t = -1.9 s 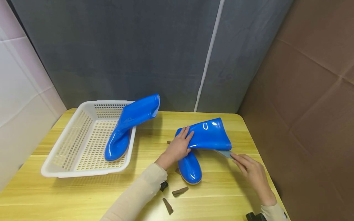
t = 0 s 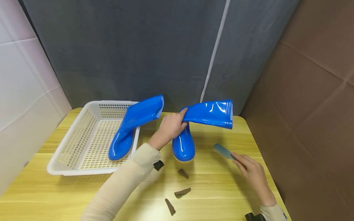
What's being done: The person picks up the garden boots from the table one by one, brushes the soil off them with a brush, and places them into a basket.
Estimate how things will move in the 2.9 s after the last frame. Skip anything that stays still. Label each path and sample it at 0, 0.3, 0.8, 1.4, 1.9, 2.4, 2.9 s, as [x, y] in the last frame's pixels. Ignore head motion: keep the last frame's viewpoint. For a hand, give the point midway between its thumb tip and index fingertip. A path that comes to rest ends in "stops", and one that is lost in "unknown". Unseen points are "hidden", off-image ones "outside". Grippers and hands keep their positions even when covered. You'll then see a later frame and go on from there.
blue rubber garden boot: [194, 117] [192, 111] [191, 121] [188, 128] [187, 119] [187, 112] [185, 102]
gray-blue hand brush: [227, 153] [224, 152] [221, 151] stops
left hand: [180, 115] [179, 112] [178, 121] [176, 131] [174, 122] [173, 113] [170, 100]

